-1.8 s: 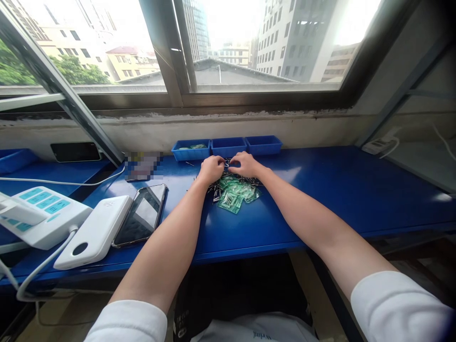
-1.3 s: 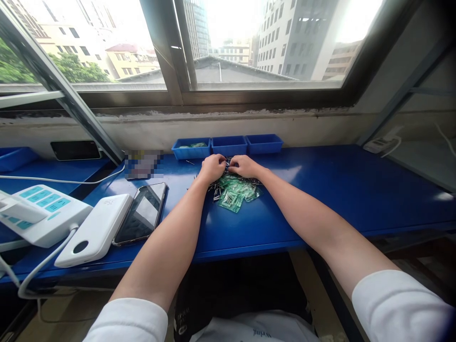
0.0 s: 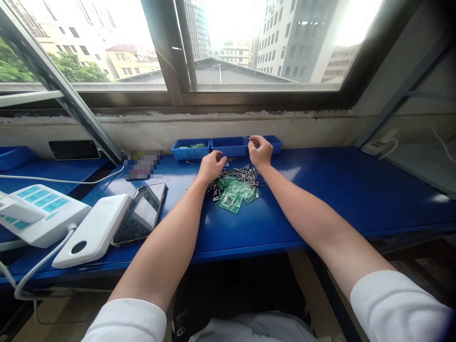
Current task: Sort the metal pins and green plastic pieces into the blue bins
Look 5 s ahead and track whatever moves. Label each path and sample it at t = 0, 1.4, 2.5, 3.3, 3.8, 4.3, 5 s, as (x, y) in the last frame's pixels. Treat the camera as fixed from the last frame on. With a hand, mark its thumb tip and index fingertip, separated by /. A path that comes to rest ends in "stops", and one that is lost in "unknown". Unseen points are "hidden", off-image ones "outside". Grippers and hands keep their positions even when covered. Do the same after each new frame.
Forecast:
left hand: (226, 158)/(223, 155) (227, 164)/(227, 163) (231, 163)/(232, 163) (224, 158)/(226, 161) (228, 157)/(228, 158) (224, 161)/(225, 161) (224, 165)/(226, 164)
right hand: (251, 143)/(249, 139) (238, 161)/(237, 160) (231, 161)/(231, 157) (233, 159)/(232, 156) (235, 154)/(233, 154) (261, 146)/(266, 137) (233, 162)/(236, 161)

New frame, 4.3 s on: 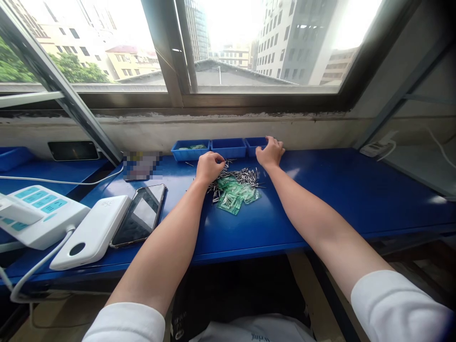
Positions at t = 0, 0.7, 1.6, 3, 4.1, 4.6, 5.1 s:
small metal pin: hidden hidden (228, 163) (254, 143) hidden hidden hidden
small metal pin: hidden hidden hidden hidden hidden (227, 168) (231, 158)
right hand: (261, 148)/(265, 139) (233, 164)/(235, 163) (227, 165)/(229, 167) (260, 142)/(257, 141) (234, 163)/(234, 162) (228, 175)/(228, 174) (229, 156)/(233, 156)

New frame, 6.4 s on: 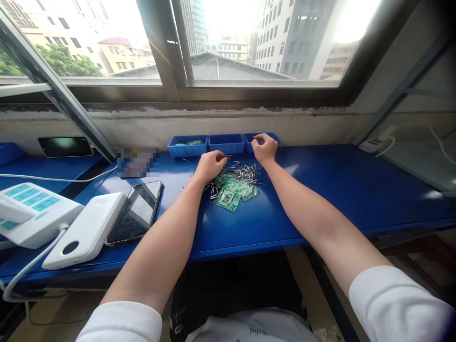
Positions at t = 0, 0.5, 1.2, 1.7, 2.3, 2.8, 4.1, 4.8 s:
small metal pin: hidden hidden hidden (227, 163) (230, 157) (228, 153) hidden hidden
right hand: (255, 141)/(253, 140) (238, 157)/(240, 141) (231, 155)/(235, 140) (228, 166)/(227, 166) (223, 154)/(233, 166) (226, 153)/(229, 156) (227, 163)/(227, 158) (227, 160)/(225, 162)

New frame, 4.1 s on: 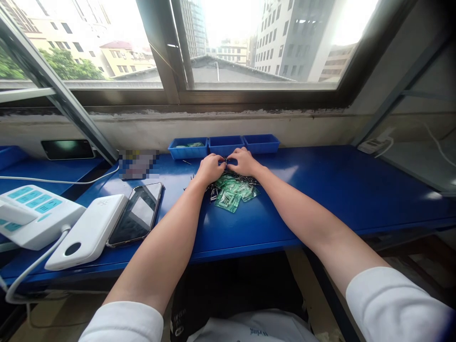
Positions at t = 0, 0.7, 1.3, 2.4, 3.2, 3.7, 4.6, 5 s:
left hand: (225, 163)/(225, 162) (224, 162)/(227, 161) (228, 160)/(230, 163) (216, 159)/(218, 157) (218, 161)/(218, 160) (222, 159)/(224, 158) (225, 159)/(222, 152) (222, 162)/(221, 160)
right hand: (227, 165)/(227, 160) (227, 162)/(225, 164) (223, 157)/(230, 158) (232, 156)/(230, 145) (224, 169)/(224, 172) (227, 160)/(226, 163) (228, 153)/(227, 150) (228, 162)/(230, 145)

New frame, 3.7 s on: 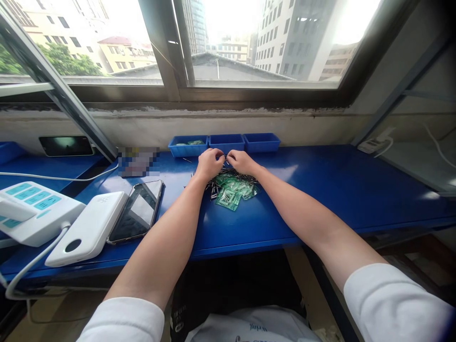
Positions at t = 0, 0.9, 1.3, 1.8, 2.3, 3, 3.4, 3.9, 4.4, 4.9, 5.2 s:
small metal pin: hidden hidden hidden hidden hidden (226, 164) (225, 156) (227, 153) hidden hidden hidden
right hand: (228, 158)/(226, 161) (229, 151)/(227, 148) (228, 160)/(230, 144) (226, 161)/(232, 143) (225, 166)/(227, 161) (225, 167)/(228, 170) (224, 153)/(227, 157) (223, 151)/(230, 154) (229, 155)/(228, 147) (232, 159)/(232, 140) (231, 161)/(231, 142)

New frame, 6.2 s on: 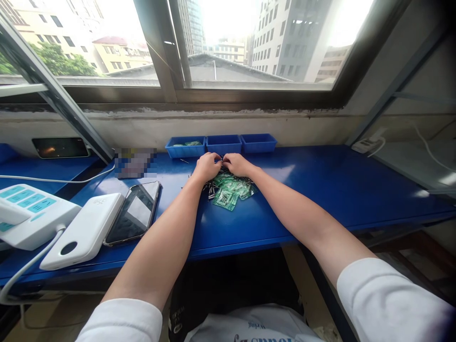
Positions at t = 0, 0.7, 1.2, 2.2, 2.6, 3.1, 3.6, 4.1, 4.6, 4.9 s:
small metal pin: (222, 161) (223, 153) (237, 139) hidden hidden hidden hidden hidden hidden hidden
left hand: (220, 162)/(221, 160) (221, 155)/(224, 157) (218, 157)/(219, 156) (220, 161)/(219, 158) (220, 162)/(220, 159) (220, 163)/(220, 161) (223, 158)/(226, 157) (220, 155)/(222, 158) (211, 152)/(212, 149) (212, 154)/(215, 152)
right hand: (224, 163)/(222, 165) (225, 150)/(225, 153) (238, 144)/(237, 140) (230, 156)/(233, 154) (225, 167)/(225, 167) (225, 169)/(224, 170) (224, 154)/(225, 161) (223, 154)/(224, 155) (231, 155)/(232, 142) (227, 157)/(231, 141)

